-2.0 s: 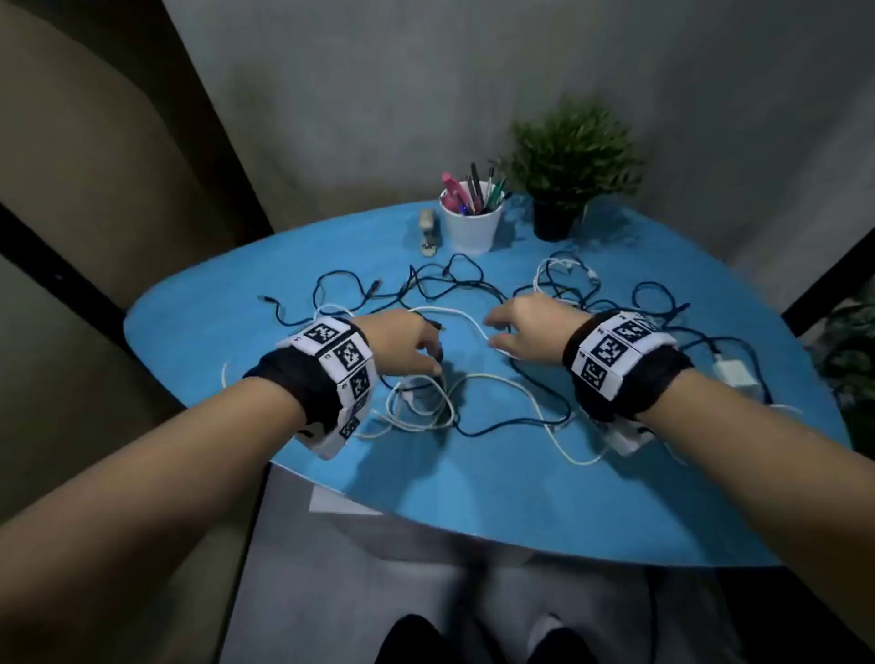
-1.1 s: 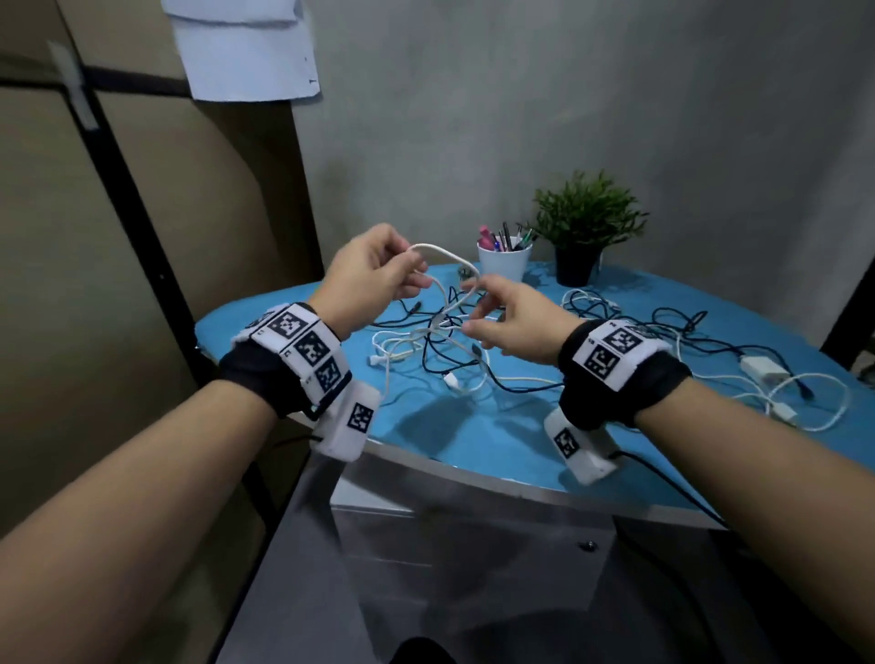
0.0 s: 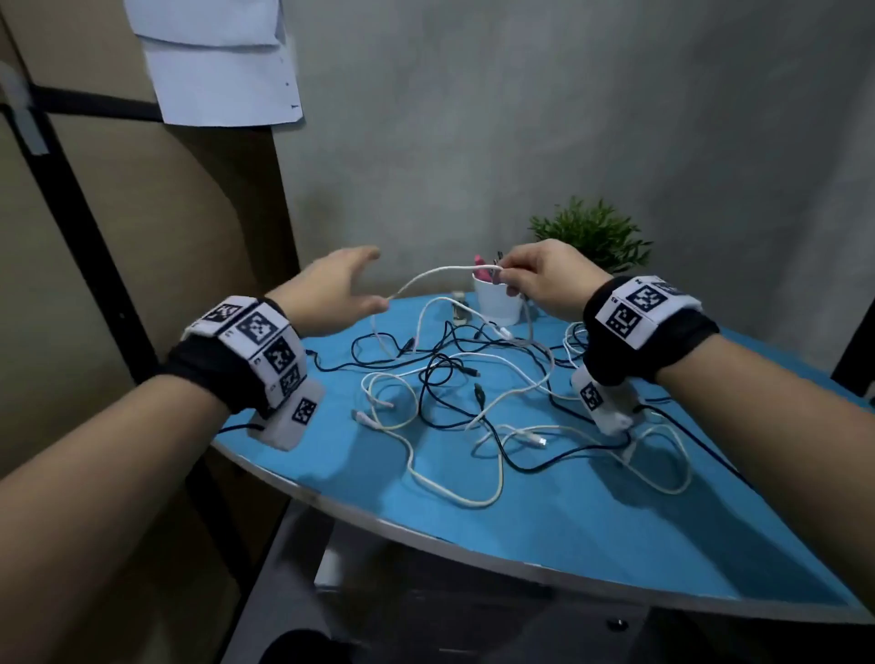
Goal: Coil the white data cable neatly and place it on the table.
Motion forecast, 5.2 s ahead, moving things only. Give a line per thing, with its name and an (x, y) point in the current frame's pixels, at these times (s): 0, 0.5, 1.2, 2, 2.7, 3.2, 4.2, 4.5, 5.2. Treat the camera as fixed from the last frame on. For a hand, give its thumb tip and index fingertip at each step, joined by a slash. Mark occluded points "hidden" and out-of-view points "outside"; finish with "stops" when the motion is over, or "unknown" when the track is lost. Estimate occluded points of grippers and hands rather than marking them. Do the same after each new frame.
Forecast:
white data cable: (444, 270) (471, 261) (479, 304) (469, 283) (525, 338) (525, 347) (561, 291) (549, 326) (513, 298)
left hand: (390, 300)/(377, 247) (443, 256)/(446, 283) (462, 337)/(466, 338) (430, 242)/(425, 253) (511, 415)/(507, 414) (497, 414)/(491, 412) (461, 374)/(479, 384) (475, 394)/(491, 404) (490, 291)/(493, 298)
right hand: (495, 268)/(492, 281) (493, 291)/(489, 302) (510, 274)/(506, 284) (510, 318)/(511, 357) (552, 236)/(541, 261) (531, 284)/(530, 297) (577, 233)/(563, 261) (561, 255)/(549, 273) (514, 285)/(549, 326)

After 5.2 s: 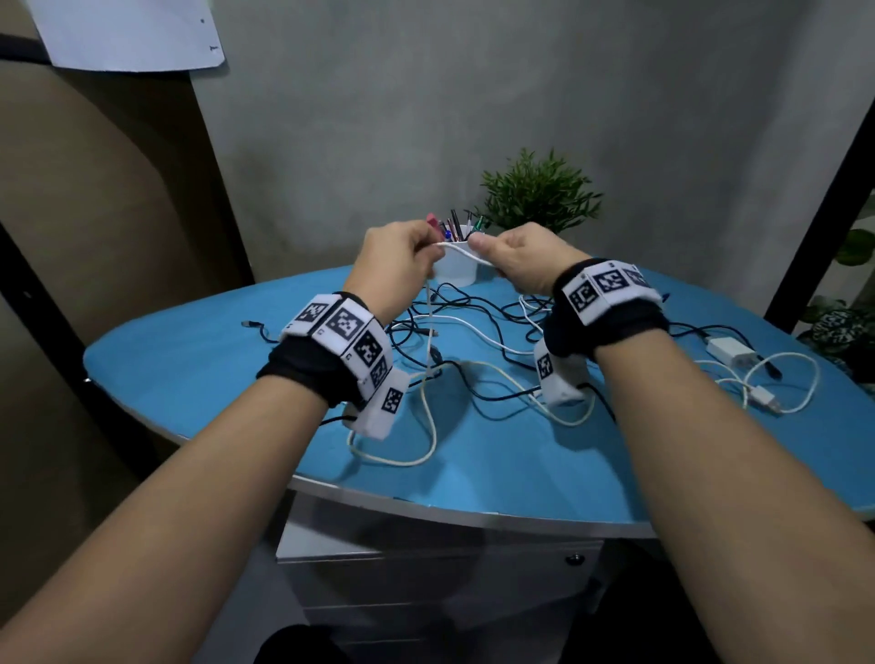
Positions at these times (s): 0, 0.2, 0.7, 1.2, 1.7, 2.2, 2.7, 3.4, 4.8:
white data cable: (462, 251) (465, 247) (470, 246) (492, 237) (499, 246) (486, 259) (533, 243) (480, 300) (450, 339)
left hand: (438, 243)/(442, 251) (442, 239)/(445, 249) (461, 281)/(464, 293) (467, 286)/(467, 295) (459, 281)/(458, 299) (465, 264)/(474, 270) (411, 297)/(410, 298) (451, 293)/(468, 284) (410, 302)/(410, 307)
right hand: (462, 235)/(499, 276) (458, 257)/(501, 280) (500, 198)/(501, 235) (486, 224)/(487, 243) (534, 222)/(524, 248) (497, 230)/(494, 253) (538, 233)/(535, 262) (478, 281)/(475, 306) (462, 302)/(457, 324)

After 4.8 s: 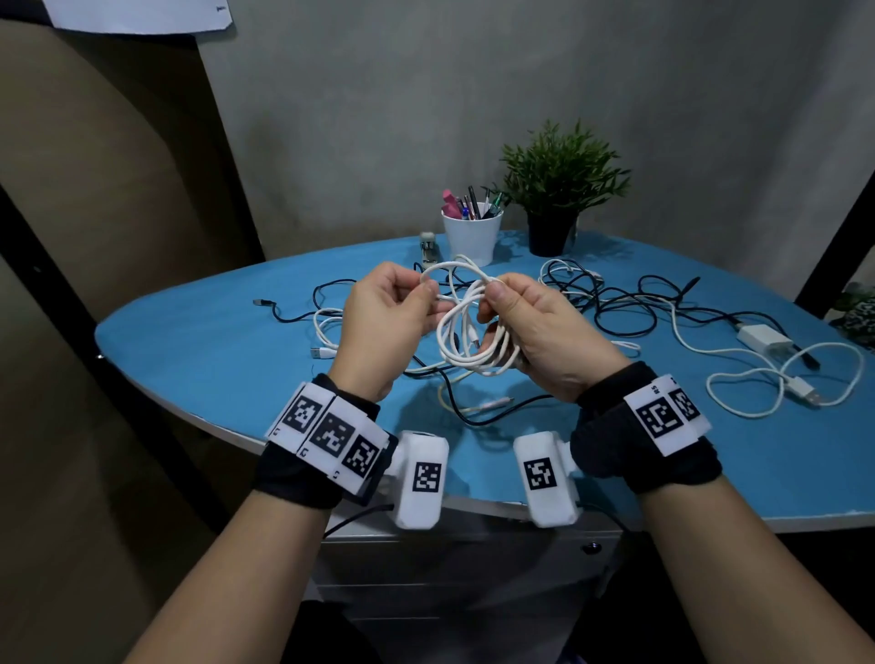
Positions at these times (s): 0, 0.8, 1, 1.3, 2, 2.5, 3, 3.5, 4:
white data cable: (473, 322) (480, 297) (475, 295) (470, 293) (481, 284) (490, 298) (510, 296) (495, 300) (480, 305)
left hand: (431, 282)/(431, 288) (474, 290)/(471, 278) (464, 283)/(455, 275) (456, 281)/(444, 276) (490, 310)/(483, 297) (504, 345)/(502, 326) (485, 376)/(487, 349) (480, 263)/(488, 306) (463, 257)/(485, 298)
right hand: (487, 283)/(482, 306) (490, 287)/(480, 287) (485, 302)/(468, 272) (477, 304)/(459, 264) (492, 295)/(474, 244) (501, 285)/(477, 259) (519, 263)/(494, 242) (510, 256)/(485, 249) (496, 271)/(469, 255)

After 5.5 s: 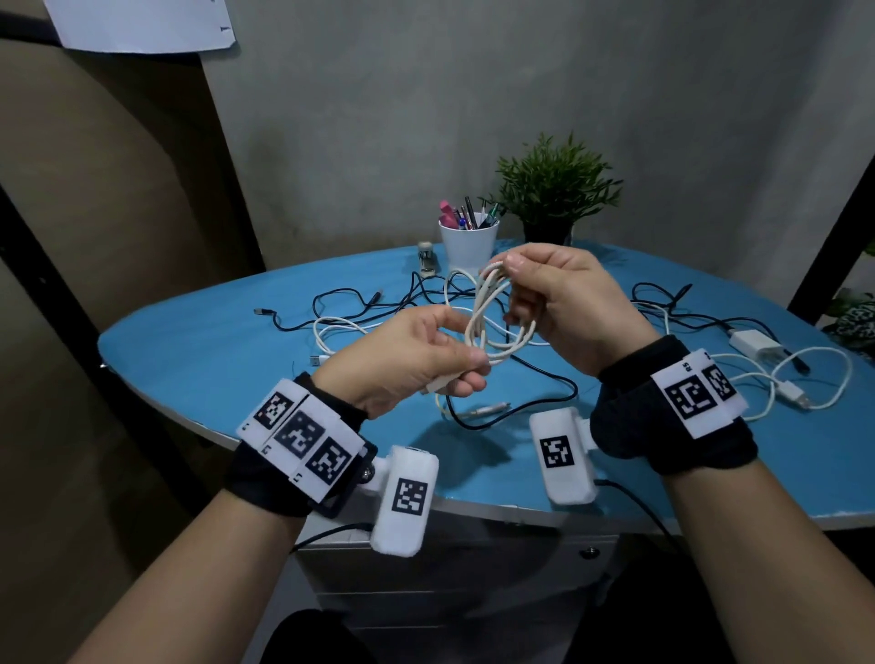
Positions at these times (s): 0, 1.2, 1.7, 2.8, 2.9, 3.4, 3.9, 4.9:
white data cable: (498, 315) (486, 287) (474, 299) (483, 294) (480, 300) (484, 294) (476, 303) (490, 285)
left hand: (483, 353)/(484, 339) (423, 280)/(424, 290) (436, 271)/(439, 277) (464, 292)/(478, 320) (473, 310)/(482, 326) (456, 315)/(474, 296) (431, 311)/(454, 296) (459, 300)/(468, 285)
right hand: (504, 260)/(484, 274) (502, 254)/(482, 252) (487, 274)/(469, 267) (497, 268)/(478, 262) (497, 270)/(480, 269) (506, 275)/(498, 279) (510, 293)/(514, 307) (503, 285)/(509, 260)

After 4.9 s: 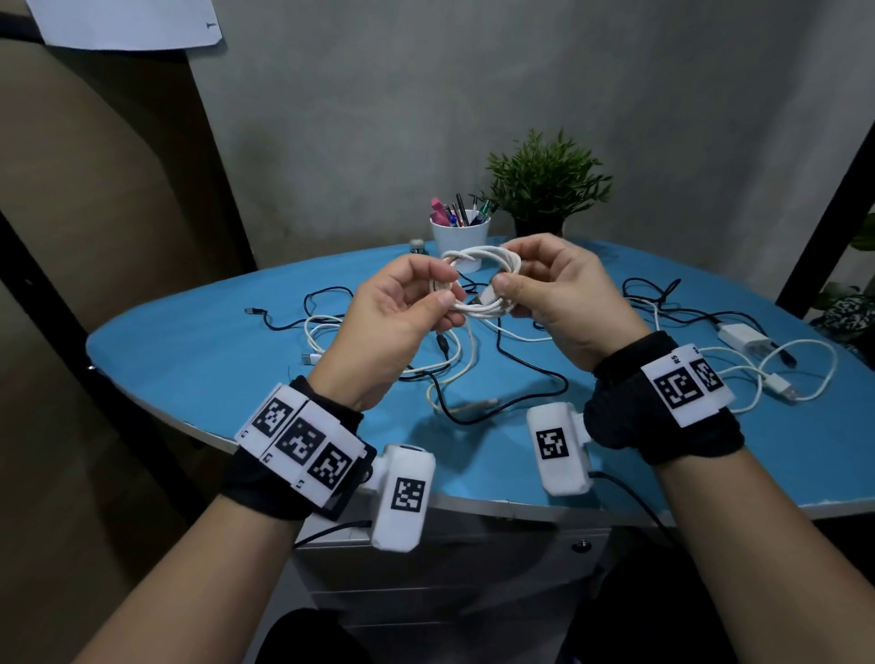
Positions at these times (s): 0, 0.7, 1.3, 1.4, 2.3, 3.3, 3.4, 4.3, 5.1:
white data cable: (479, 281) (458, 296) (451, 278) (455, 278) (438, 297) (425, 289) (421, 293) (423, 289) (458, 303)
left hand: (448, 297)/(456, 281) (420, 311)/(422, 319) (405, 283)/(406, 283) (412, 297)/(417, 301) (390, 333)/(400, 334) (403, 315)/(394, 302) (410, 319)/(398, 311) (409, 314)/(404, 339) (436, 341)/(445, 345)
right hand: (492, 281)/(497, 255) (476, 290)/(476, 266) (472, 277)/(469, 243) (474, 274)/(472, 241) (463, 281)/(448, 251) (439, 286)/(435, 245) (432, 288)/(428, 250) (430, 297)/(429, 284) (449, 325)/(454, 315)

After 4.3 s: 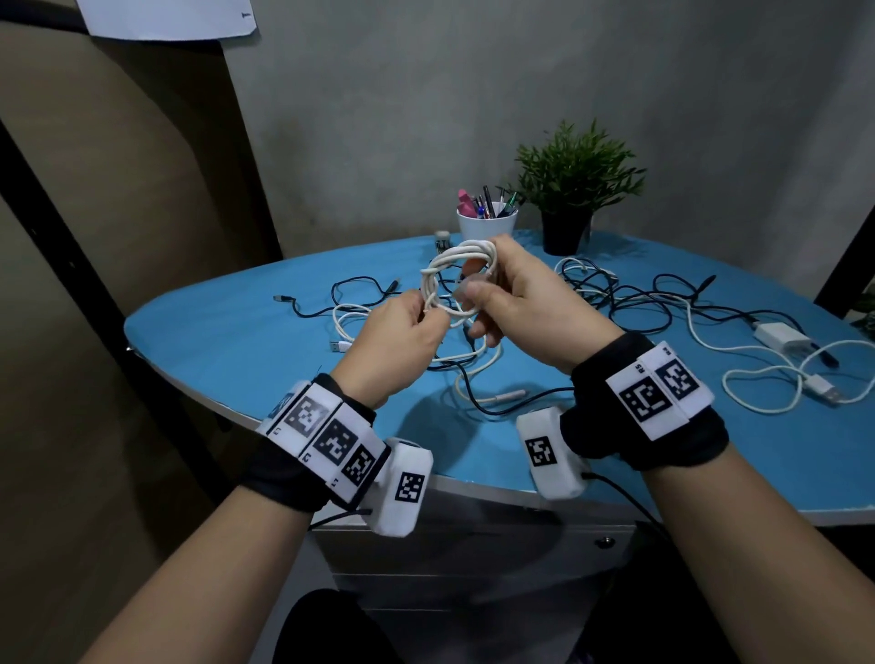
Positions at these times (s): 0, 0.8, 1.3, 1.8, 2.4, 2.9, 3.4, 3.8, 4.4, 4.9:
white data cable: (458, 278) (493, 292) (492, 281) (485, 277) (469, 284) (480, 285) (487, 291) (486, 279) (470, 276) (477, 281)
left hand: (443, 303)/(436, 327) (469, 330)/(479, 334) (453, 315)/(480, 311) (456, 312)/(469, 307) (466, 315)/(449, 309) (463, 306)/(437, 286) (456, 297)/(454, 289) (459, 288)/(463, 288) (449, 284)/(442, 286) (461, 291)/(463, 288)
right hand: (465, 285)/(465, 273) (483, 314)/(489, 304) (500, 263)/(492, 281) (492, 267)/(480, 272) (475, 285)/(458, 282) (486, 289)/(490, 296) (478, 296)/(486, 301) (487, 285)/(493, 288) (493, 270)/(485, 277) (487, 281)/(489, 277)

